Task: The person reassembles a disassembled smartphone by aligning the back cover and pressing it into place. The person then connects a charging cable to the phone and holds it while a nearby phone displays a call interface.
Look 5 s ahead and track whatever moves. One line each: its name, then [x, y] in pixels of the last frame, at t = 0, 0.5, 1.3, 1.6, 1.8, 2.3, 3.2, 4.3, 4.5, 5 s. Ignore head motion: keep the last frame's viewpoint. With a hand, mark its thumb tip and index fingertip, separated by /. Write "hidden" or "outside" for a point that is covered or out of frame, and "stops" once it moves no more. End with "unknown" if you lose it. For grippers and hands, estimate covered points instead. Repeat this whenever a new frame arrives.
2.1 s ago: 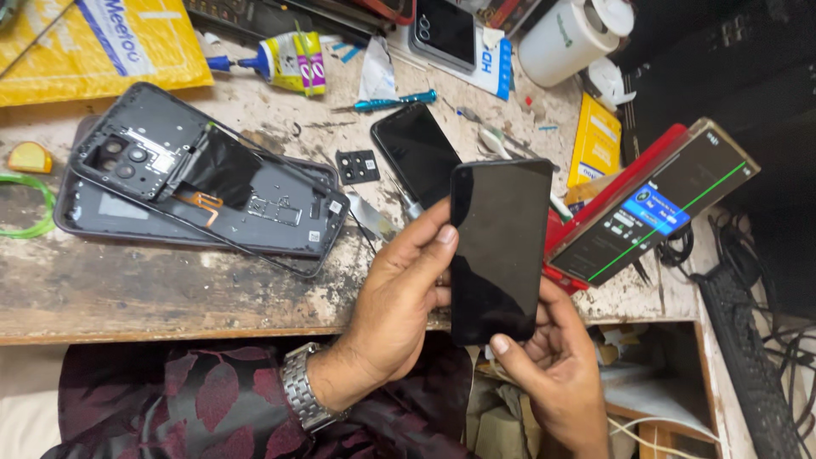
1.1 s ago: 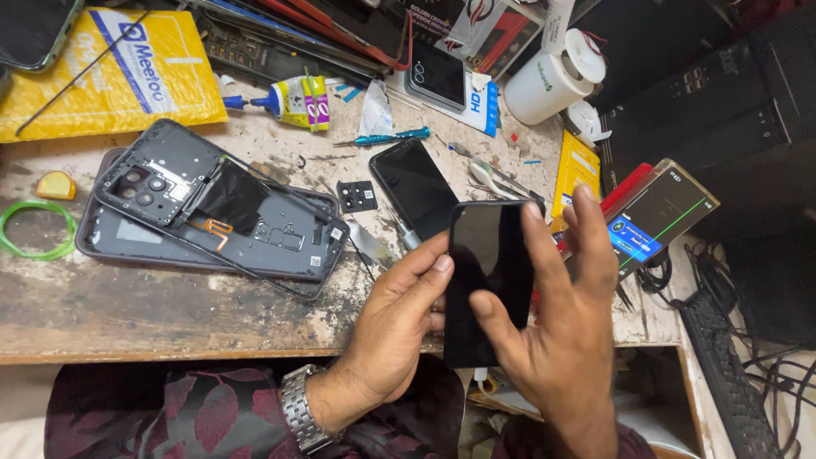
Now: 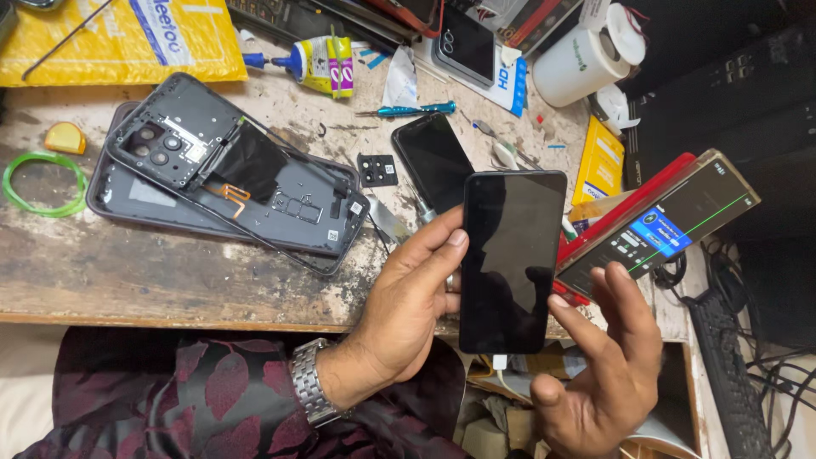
black smartphone with punch-hole screen: [511, 261] [507, 261] [509, 260] [507, 259] [506, 260] [505, 250] [498, 252] [505, 261] [505, 261] [500, 246]
white charging cable: [501, 372] [494, 363] [501, 365] [503, 366] [505, 367] [509, 364] [503, 357] [504, 356] [505, 355] [504, 349]
left hand: [458, 238]/[481, 208] [461, 240]/[477, 214] [462, 236]/[486, 211] [456, 234]/[481, 209] [456, 233]/[480, 208] [453, 230]/[477, 204] [446, 227]/[472, 201] [454, 241]/[477, 214] [453, 240]/[477, 213] [444, 228]/[470, 198]
right hand: [536, 382]/[559, 302] [479, 291]/[552, 191] [523, 349]/[552, 303] [544, 333]/[574, 282] [544, 334]/[565, 284] [540, 342]/[559, 276] [507, 344]/[543, 269] [528, 342]/[541, 281] [517, 349]/[543, 284] [505, 350]/[530, 280]

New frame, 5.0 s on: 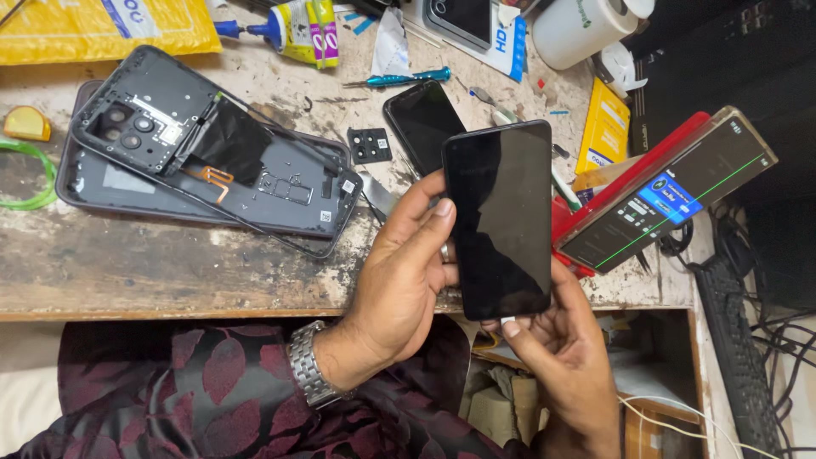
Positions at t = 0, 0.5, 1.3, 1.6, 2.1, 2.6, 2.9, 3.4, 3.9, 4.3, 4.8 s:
left hand: [443, 205]/[468, 173] [443, 206]/[468, 173] [419, 191]/[464, 162] [419, 189]/[464, 163] [424, 195]/[465, 165] stops
right hand: [509, 325]/[532, 254] [526, 283]/[524, 249] [555, 291]/[533, 256] [555, 285]/[536, 251] [494, 299]/[544, 214] [527, 289]/[546, 219] [511, 285]/[540, 226] [527, 275]/[543, 228] [528, 296]/[545, 230] [528, 308]/[547, 234] [531, 308]/[551, 234]

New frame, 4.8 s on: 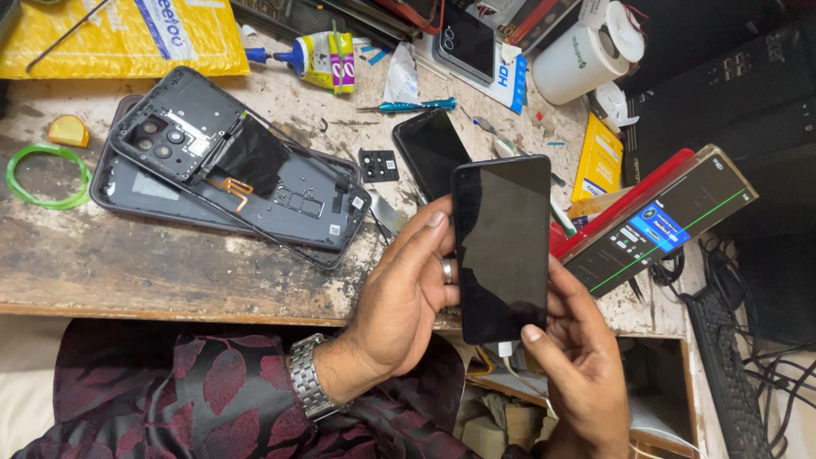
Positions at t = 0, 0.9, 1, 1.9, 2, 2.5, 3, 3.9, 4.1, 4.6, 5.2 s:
black smartphone with punch-hole screen: [502, 250] [506, 246] [504, 247] [502, 247] [502, 247] [500, 246] [501, 249] [486, 237] [477, 241] [472, 246] [463, 246]
left hand: [429, 218]/[473, 196] [430, 212]/[479, 196] [427, 213]/[477, 197] [420, 208]/[476, 197] [420, 208]/[477, 197] [415, 206]/[476, 197] [417, 210]/[476, 199] [401, 203]/[463, 190] [393, 205]/[459, 193] [387, 210]/[448, 196] [375, 210]/[434, 199]
right hand: [527, 330]/[547, 257] [555, 303]/[578, 264] [552, 304]/[569, 267] [543, 303]/[534, 276] [539, 305]/[529, 281] [535, 311]/[521, 295] [530, 304]/[521, 278] [517, 329]/[531, 272] [507, 332]/[525, 274] [492, 344]/[516, 277] [516, 315]/[533, 272]

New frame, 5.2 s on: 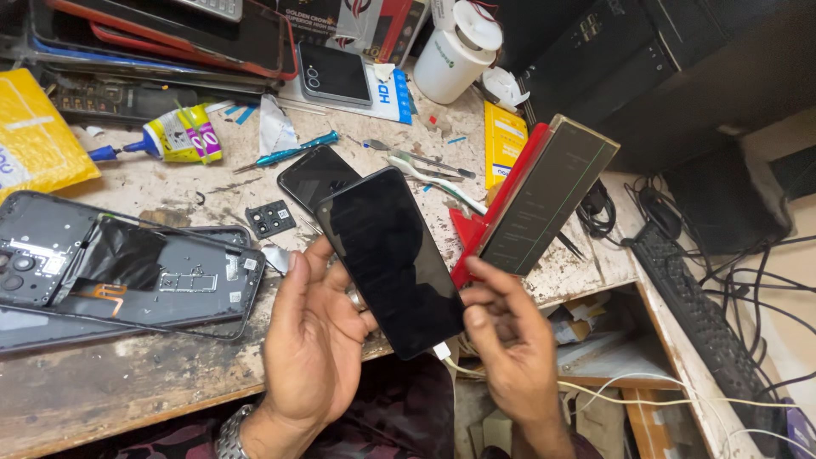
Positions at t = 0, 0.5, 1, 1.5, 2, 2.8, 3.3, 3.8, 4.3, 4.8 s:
black smartphone with punch-hole screen: [390, 263] [381, 263] [373, 267] stops
left hand: [292, 255]/[350, 227] [277, 256]/[346, 226] [267, 263]/[332, 229] [269, 260]/[335, 228] [271, 259]/[337, 227] [266, 265]/[333, 231] [268, 261]/[336, 226] stops
right hand: [468, 309]/[473, 263] [522, 285]/[538, 249] [530, 285]/[544, 254] [532, 257]/[551, 218] [535, 227]/[558, 177] [515, 248]/[571, 197] [567, 195]/[589, 156] [497, 245]/[562, 180] [496, 267]/[540, 209] [506, 277]/[525, 224]

